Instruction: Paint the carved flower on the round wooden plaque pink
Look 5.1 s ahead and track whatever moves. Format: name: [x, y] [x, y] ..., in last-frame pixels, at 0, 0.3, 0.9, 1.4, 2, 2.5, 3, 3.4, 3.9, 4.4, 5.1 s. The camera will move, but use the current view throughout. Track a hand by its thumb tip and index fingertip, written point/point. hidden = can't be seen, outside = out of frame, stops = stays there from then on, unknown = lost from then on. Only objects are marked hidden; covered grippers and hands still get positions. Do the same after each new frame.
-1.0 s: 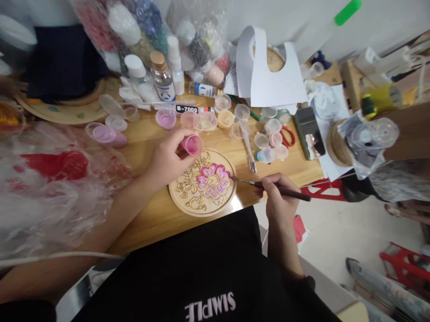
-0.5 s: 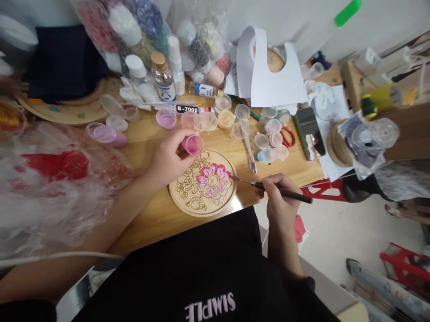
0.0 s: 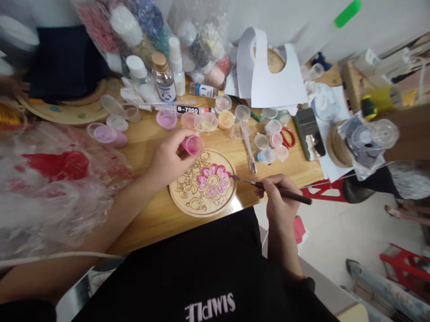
dark-handled painting spatula: [273, 190] [273, 189] [270, 189] [269, 169] [229, 152] [229, 147] [232, 147] [238, 146] [272, 185] [270, 190] [268, 194]
right hand: [262, 178]/[262, 187] [261, 178]/[262, 188] [260, 178]/[260, 187] [263, 156]/[263, 169] [213, 142]/[218, 154] [216, 137]/[220, 149] [220, 136]/[227, 148] [230, 133]/[234, 147] [267, 176]/[268, 185] [260, 178]/[258, 188] [255, 181]/[255, 192]

